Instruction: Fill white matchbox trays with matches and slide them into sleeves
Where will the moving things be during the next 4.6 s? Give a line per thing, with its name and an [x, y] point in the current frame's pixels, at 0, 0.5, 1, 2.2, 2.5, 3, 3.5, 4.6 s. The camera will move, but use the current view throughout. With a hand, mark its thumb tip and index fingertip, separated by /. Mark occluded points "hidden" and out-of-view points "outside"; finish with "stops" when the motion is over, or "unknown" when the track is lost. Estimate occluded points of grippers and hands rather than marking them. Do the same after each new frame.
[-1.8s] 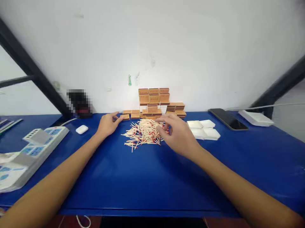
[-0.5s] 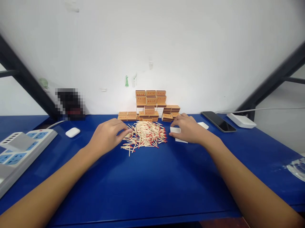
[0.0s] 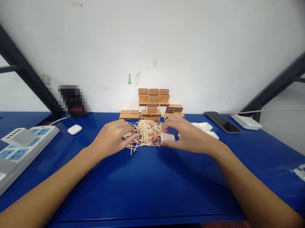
white matchbox tray: [167, 137] [156, 157] [152, 157] [153, 157] [152, 156] [152, 156] [150, 157] [149, 157]
small bunch of red-tipped matches: hidden hidden hidden [131, 148] [131, 150] [132, 151] [136, 146] [150, 158]
left hand: [139, 135]/[135, 135] [131, 140]/[130, 141] [135, 154]/[124, 144] [130, 148]/[127, 148] [128, 150]/[125, 150] [130, 152]/[125, 152] [137, 148]/[131, 148] [150, 155]/[148, 156]
right hand: [161, 143]/[163, 136] [157, 158]/[160, 150] [153, 167]/[158, 157] [152, 166]/[157, 157] [152, 166]/[158, 156] [152, 166]/[156, 157] [151, 170]/[154, 156] [155, 170]/[158, 154]

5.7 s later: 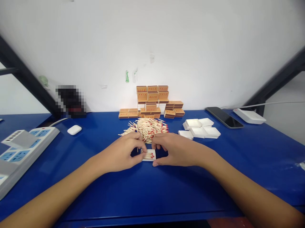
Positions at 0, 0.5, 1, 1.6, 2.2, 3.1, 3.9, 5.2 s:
small bunch of red-tipped matches: hidden hidden hidden hidden hidden [143, 115] [144, 140] [146, 150]
left hand: [145, 154]/[147, 156] [145, 158]/[148, 161] [147, 160]/[145, 158] [144, 167]/[139, 156] [149, 168]/[146, 158] [145, 161]/[140, 154] [146, 157]/[136, 152] [142, 152]/[141, 152]
right hand: [154, 167]/[157, 154] [154, 166]/[157, 154] [154, 165]/[156, 154] [155, 147]/[159, 143] [146, 122]/[146, 121] [145, 119]/[150, 121] [145, 141]/[152, 145] [149, 153]/[150, 154]

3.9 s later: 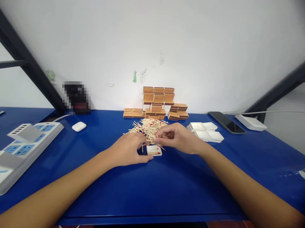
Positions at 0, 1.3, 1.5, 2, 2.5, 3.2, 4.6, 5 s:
small bunch of red-tipped matches: [152, 140] [153, 150] [154, 150] [154, 148] [154, 148] [152, 147] [154, 149] [154, 149]
left hand: [152, 157]/[142, 151] [149, 151]/[147, 152] [148, 150]/[147, 150] [150, 149]/[146, 150] [153, 150]/[153, 151] [146, 145]/[146, 148] [146, 144]/[145, 147] [152, 149]/[151, 147]
right hand: [154, 141]/[159, 145] [155, 153]/[157, 154] [159, 160]/[162, 151] [160, 156]/[162, 154] [160, 156]/[159, 151] [157, 155]/[158, 156] [159, 142]/[164, 147] [160, 138]/[164, 143]

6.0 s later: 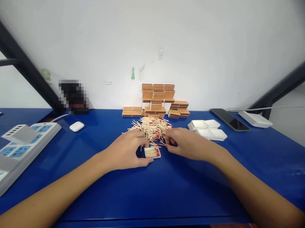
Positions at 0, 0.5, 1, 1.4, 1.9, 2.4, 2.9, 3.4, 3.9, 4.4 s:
white matchbox tray: [152, 152] [152, 154] [153, 156] [152, 161] [152, 160] [154, 158] [153, 155] [153, 155] [154, 154] [151, 154]
few red-tipped matches: hidden hidden hidden [152, 145] [156, 148] [158, 149] [151, 152] [152, 154] hidden hidden
single red-tipped match: hidden hidden hidden hidden hidden hidden hidden [141, 164] [139, 158] [148, 152]
left hand: [152, 160]/[147, 151] [152, 161]/[147, 152] [153, 164]/[148, 154] [150, 171]/[142, 158] [151, 169]/[142, 158] [151, 166]/[144, 155] [153, 163]/[142, 154] [151, 166]/[141, 152] [137, 162]/[136, 162] [144, 150]/[143, 153]
right hand: [169, 145]/[170, 148] [161, 154]/[160, 154] [158, 148]/[159, 152] [157, 147]/[158, 148] [160, 148]/[163, 150] [164, 152]/[167, 152] [156, 153]/[161, 154] [155, 151]/[158, 155] [162, 162]/[161, 153] [158, 162]/[160, 154]

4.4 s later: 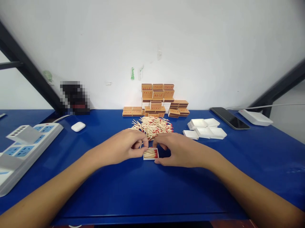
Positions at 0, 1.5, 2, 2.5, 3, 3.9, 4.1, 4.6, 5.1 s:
left hand: [145, 149]/[143, 152] [150, 161]/[149, 156] [149, 159]/[151, 159] [150, 160]/[151, 160] [152, 163]/[152, 156] [153, 162]/[150, 158] [152, 162]/[151, 157] [153, 162]/[151, 158] [150, 163]/[147, 149]
right hand: [158, 161]/[160, 153] [157, 161]/[163, 153] [158, 162]/[162, 153] [159, 162]/[161, 153] [159, 162]/[162, 153] [159, 162]/[162, 153] [159, 162]/[162, 153] [159, 162]/[161, 154] [167, 137]/[173, 137]

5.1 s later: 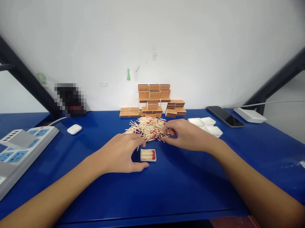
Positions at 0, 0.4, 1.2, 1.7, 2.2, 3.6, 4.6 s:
left hand: [147, 164]/[144, 150] [138, 146]/[135, 142] [136, 144]/[133, 147] [136, 145]/[132, 146] [135, 146]/[125, 147] [149, 155]/[146, 155] [147, 165]/[141, 154]
right hand: [165, 138]/[170, 137] [161, 140]/[164, 140] [159, 141]/[162, 142] [159, 140]/[162, 142] [159, 140]/[162, 142] [159, 142]/[162, 144] [155, 155]/[157, 157]

